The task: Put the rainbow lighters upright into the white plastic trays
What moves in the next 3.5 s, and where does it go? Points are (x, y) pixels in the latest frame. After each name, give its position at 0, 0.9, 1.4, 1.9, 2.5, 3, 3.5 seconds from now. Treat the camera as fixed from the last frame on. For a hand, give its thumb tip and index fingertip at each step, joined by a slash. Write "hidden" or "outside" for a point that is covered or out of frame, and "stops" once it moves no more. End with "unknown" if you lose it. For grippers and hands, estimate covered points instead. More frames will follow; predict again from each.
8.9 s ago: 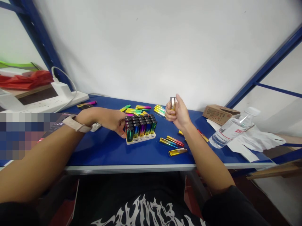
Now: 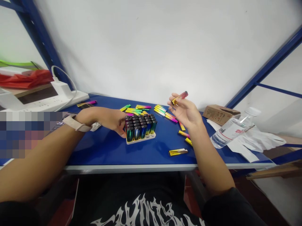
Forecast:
red-gold rainbow lighter: (180, 98) (170, 108) (173, 108) (174, 109) (174, 109) (161, 119) (151, 129)
right hand: (175, 99)/(175, 95) (167, 97)/(163, 102) (171, 93)/(172, 109) (172, 98)/(173, 110) (173, 96)/(172, 110) (158, 110)/(158, 117) (151, 125)/(152, 124)

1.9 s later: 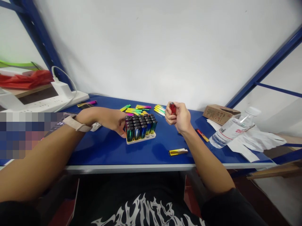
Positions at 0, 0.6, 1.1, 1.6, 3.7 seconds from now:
red-gold rainbow lighter: (173, 109) (174, 109) (161, 119) (151, 129) (149, 130)
right hand: (171, 98)/(172, 110) (172, 96)/(172, 110) (157, 110)/(158, 117) (150, 125)/(151, 124) (171, 120)/(171, 120)

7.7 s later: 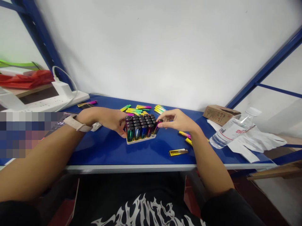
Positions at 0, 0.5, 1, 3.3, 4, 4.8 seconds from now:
white plastic tray filled with lighters: (141, 129) (141, 129) (142, 129) (98, 120) stops
empty white plastic tray: hidden hidden hidden (128, 141) (150, 141) (152, 138)
magenta rainbow lighter: hidden hidden hidden (142, 122) (147, 122) (169, 104)
right hand: (156, 126)/(157, 124) (155, 130)/(157, 126) (155, 131)/(158, 123) (147, 115)/(150, 120) (150, 127)/(155, 126) (162, 100)/(167, 103)

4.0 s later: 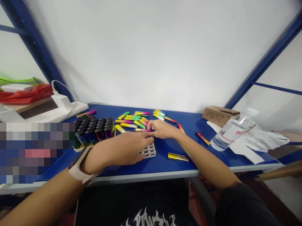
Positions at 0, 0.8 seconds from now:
magenta rainbow lighter: (143, 130) (163, 111)
left hand: (142, 155)/(151, 146) (142, 156)/(145, 141)
right hand: (147, 135)/(151, 133) (156, 108)/(162, 109)

